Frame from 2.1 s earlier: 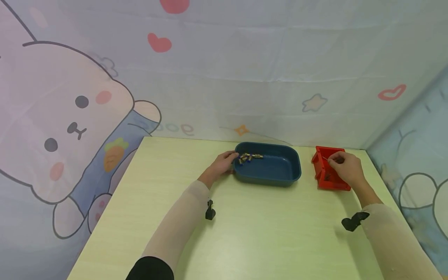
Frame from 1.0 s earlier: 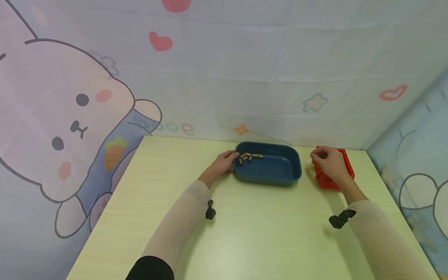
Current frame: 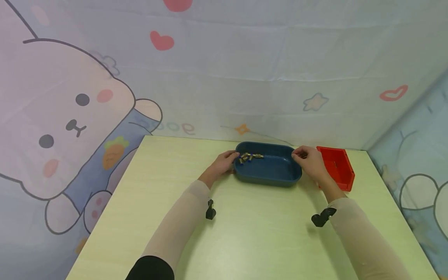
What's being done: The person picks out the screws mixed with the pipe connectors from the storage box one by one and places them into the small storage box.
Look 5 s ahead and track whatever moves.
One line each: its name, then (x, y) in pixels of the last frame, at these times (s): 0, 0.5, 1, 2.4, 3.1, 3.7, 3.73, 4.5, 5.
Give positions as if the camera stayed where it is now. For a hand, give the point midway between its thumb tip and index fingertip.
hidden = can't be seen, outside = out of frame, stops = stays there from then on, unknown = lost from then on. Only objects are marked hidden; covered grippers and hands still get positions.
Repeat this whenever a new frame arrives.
right hand: (287, 154) (277, 154) (267, 155) (248, 153) (243, 154) (242, 158) (242, 158) (241, 162) (241, 162)

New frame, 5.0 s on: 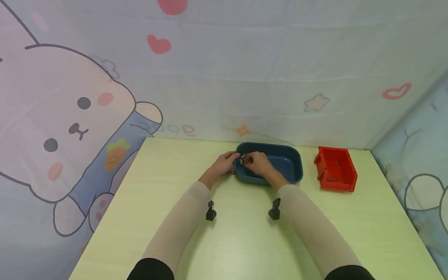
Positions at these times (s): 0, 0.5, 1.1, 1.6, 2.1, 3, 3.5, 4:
small thin metal screw: hidden hidden hidden hidden hidden hidden (251, 159) (262, 160)
right hand: (242, 163) (242, 163) (242, 163) (243, 164) (243, 164) (245, 163) (250, 164) (259, 166)

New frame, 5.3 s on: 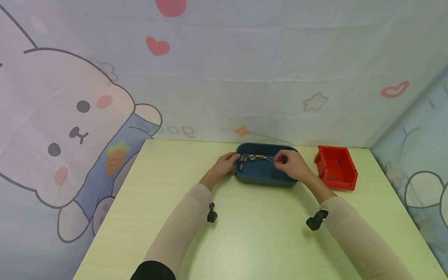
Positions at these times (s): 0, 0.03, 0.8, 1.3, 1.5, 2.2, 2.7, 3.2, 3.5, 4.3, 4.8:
small thin metal screw: (270, 160) (271, 160) (281, 158) (289, 154) (292, 153) (302, 151) (310, 152) (317, 152) (321, 152) (329, 153) (330, 155)
right hand: (270, 162) (270, 162) (280, 160) (287, 156) (289, 156) (299, 154) (305, 154) (312, 154) (316, 155) (324, 156) (325, 158)

